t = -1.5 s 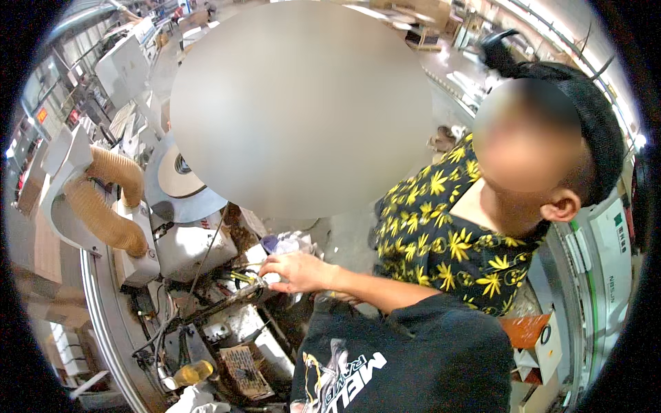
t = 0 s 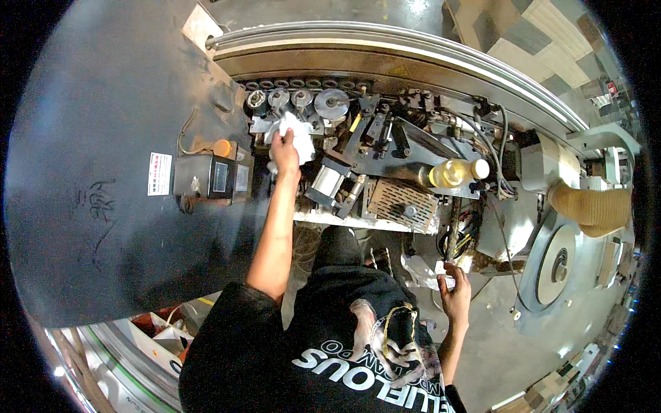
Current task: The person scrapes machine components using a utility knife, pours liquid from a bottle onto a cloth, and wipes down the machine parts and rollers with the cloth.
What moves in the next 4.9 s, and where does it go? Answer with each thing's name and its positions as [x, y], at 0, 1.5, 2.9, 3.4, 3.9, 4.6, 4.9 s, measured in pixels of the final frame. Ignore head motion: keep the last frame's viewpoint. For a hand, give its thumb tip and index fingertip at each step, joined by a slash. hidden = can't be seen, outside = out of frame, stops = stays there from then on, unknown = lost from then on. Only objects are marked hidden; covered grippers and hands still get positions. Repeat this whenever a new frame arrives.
white cloth: [293, 135] [461, 283] [476, 370] [474, 355] [467, 339] [450, 340] [453, 339]
air blow gun with hose: hidden hidden [501, 267] [493, 300] [370, 322] [309, 222] [311, 210]
left hand: [290, 129]/[293, 128] [484, 267]/[481, 265] [503, 263]/[500, 263] [492, 310]/[485, 298] [375, 329]/[373, 325] [316, 231]/[308, 237] [315, 215]/[298, 219]
right hand: [442, 278]/[449, 267] [477, 315]/[482, 312] [483, 381]/[482, 379] [481, 369]/[480, 371] [469, 355]/[472, 355] [456, 356]/[458, 354] [458, 356]/[461, 354]

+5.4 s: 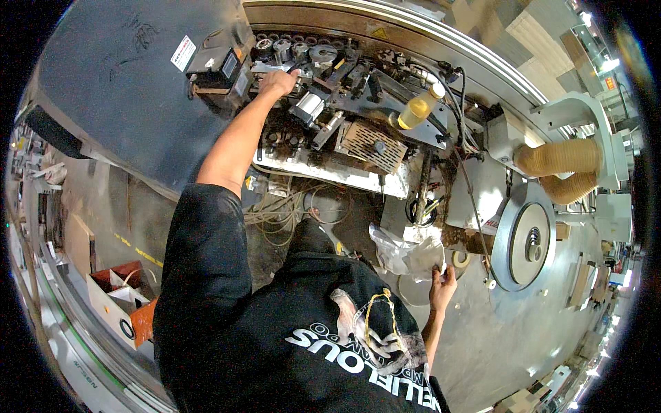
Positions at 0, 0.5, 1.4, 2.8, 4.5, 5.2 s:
white cloth: [428, 259] [421, 266] [418, 252] [414, 247] [468, 299] [468, 219]
air blow gun with hose: [293, 71] [274, 72] [260, 56] [280, 77] [459, 201] hidden
left hand: [297, 71]/[280, 79] [281, 73]/[276, 96] [263, 58]/[270, 80] [286, 68]/[281, 93] [460, 203]/[457, 193] [464, 200]/[454, 197]
right hand: [437, 270]/[440, 269] [430, 275]/[431, 278] [426, 261]/[429, 259] [425, 256]/[428, 256] [468, 309]/[466, 311] [477, 218]/[468, 209]

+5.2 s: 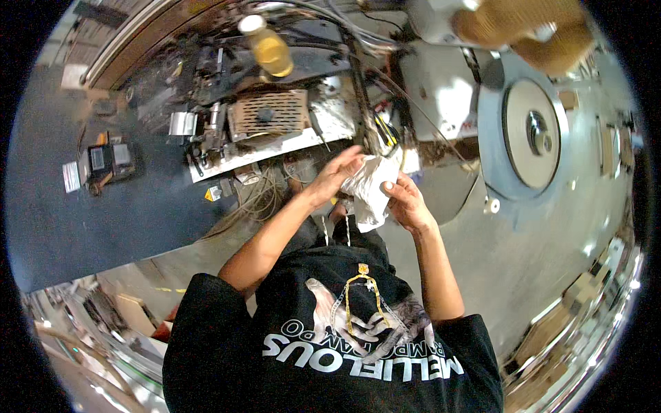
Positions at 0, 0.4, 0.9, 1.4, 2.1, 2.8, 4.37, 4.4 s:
white cloth: [372, 190] [172, 129] [103, 132] [152, 124] [158, 124] [159, 126] [117, 116] [116, 114]
plastic bottle of yellow liquid: [266, 46] [266, 46] [266, 46] [266, 46] [266, 46] [266, 46] [179, 73] [178, 73]
left hand: [359, 161]/[360, 150] [159, 153]/[182, 115] [100, 139]/[106, 137] [135, 88]/[136, 87] [142, 87]/[146, 84] [143, 91]/[145, 86] [109, 103]/[113, 95] [109, 102]/[112, 93]
right hand: [385, 185]/[374, 170] [170, 127]/[181, 117] [101, 125]/[108, 118] [184, 82]/[212, 69] [184, 65]/[206, 49] [195, 70]/[214, 48] [137, 101]/[136, 76] [136, 100]/[135, 76]

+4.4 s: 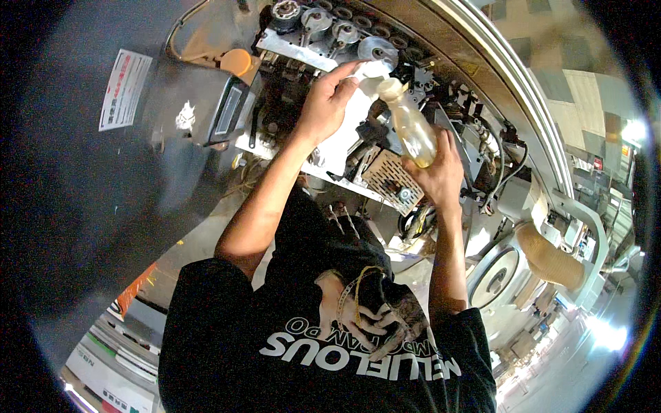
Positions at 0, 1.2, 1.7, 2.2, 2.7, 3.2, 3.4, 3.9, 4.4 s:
white cloth: [349, 114] [346, 113] [344, 110] [346, 136] [348, 107] [362, 67] [361, 61] [354, 65] [353, 64]
plastic bottle of yellow liquid: [410, 125] [399, 107] [399, 111] [438, 153] [445, 169] [435, 152] [431, 150] [421, 153] [415, 155]
left hand: [357, 80]/[360, 64] [351, 76]/[351, 69] [332, 73]/[342, 72] [359, 66]/[353, 59] [335, 58]/[328, 54] [364, 69]/[358, 56] [365, 69]/[359, 47] [358, 72]/[351, 52] [351, 70]/[346, 51]
right hand: [409, 158]/[434, 130] [417, 136]/[433, 103] [411, 142]/[430, 108] [418, 166]/[445, 150] [430, 174]/[454, 163] [425, 168]/[455, 147] [420, 165]/[447, 141] [403, 169]/[428, 142] [396, 169]/[422, 145]

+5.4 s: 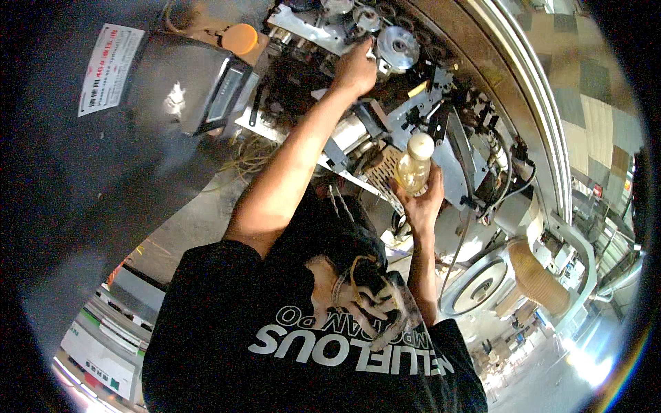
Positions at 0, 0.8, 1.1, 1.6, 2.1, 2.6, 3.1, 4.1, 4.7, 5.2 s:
white cloth: [374, 58] [377, 60] [374, 57] [346, 84] [329, 99] [353, 90] [354, 172] [425, 295] [411, 313] [449, 278]
plastic bottle of yellow liquid: [415, 164] [411, 164] [409, 160] [407, 163] [407, 174] [432, 191] [472, 183] stops
yellow and black utility knife: hidden hidden hidden hidden hidden hidden hidden [444, 250] [441, 235] [446, 274]
left hand: [372, 58]/[367, 39] [376, 65]/[371, 48] [374, 64]/[373, 47] [341, 76]/[349, 61] [376, 64]/[373, 48] [351, 78]/[355, 65] [347, 182]/[351, 159] [436, 256]/[438, 251] [439, 244]/[442, 235] [437, 282]/[448, 266]
right hand: [396, 183]/[426, 160] [395, 181]/[422, 158] [391, 177]/[420, 153] [389, 181]/[419, 157] [388, 194]/[419, 168] [402, 199]/[437, 186] [456, 183]/[481, 182] [428, 299]/[424, 296] [415, 314]/[410, 315] [451, 275]/[449, 270]

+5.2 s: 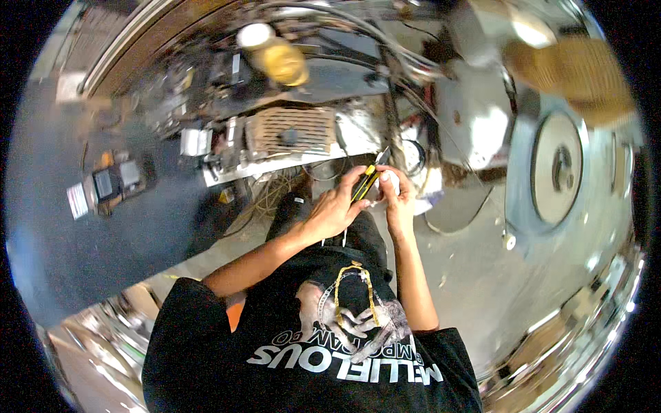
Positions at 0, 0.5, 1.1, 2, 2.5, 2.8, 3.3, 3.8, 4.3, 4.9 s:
white cloth: [388, 186] [163, 174] [153, 151] [156, 153] [158, 152] [156, 152] [158, 150] [164, 149] [163, 151] [168, 149]
yellow and black utility knife: [366, 182] [145, 155] [147, 105] [148, 101] [148, 102] [152, 103] [152, 104] [157, 104] [150, 110] [153, 109]
left hand: [365, 203]/[358, 168] [145, 165]/[145, 155] [136, 105]/[147, 101] [142, 103]/[145, 101] [142, 104]/[146, 101] [144, 102]/[149, 100] stops
right hand: [380, 178]/[380, 172] [159, 161]/[166, 155] [150, 140]/[156, 138] [154, 140]/[160, 137] [155, 137]/[163, 135] [154, 136]/[160, 135] [156, 135]/[161, 134] [162, 131]/[169, 130] [161, 133]/[166, 132] [166, 131]/[172, 131]

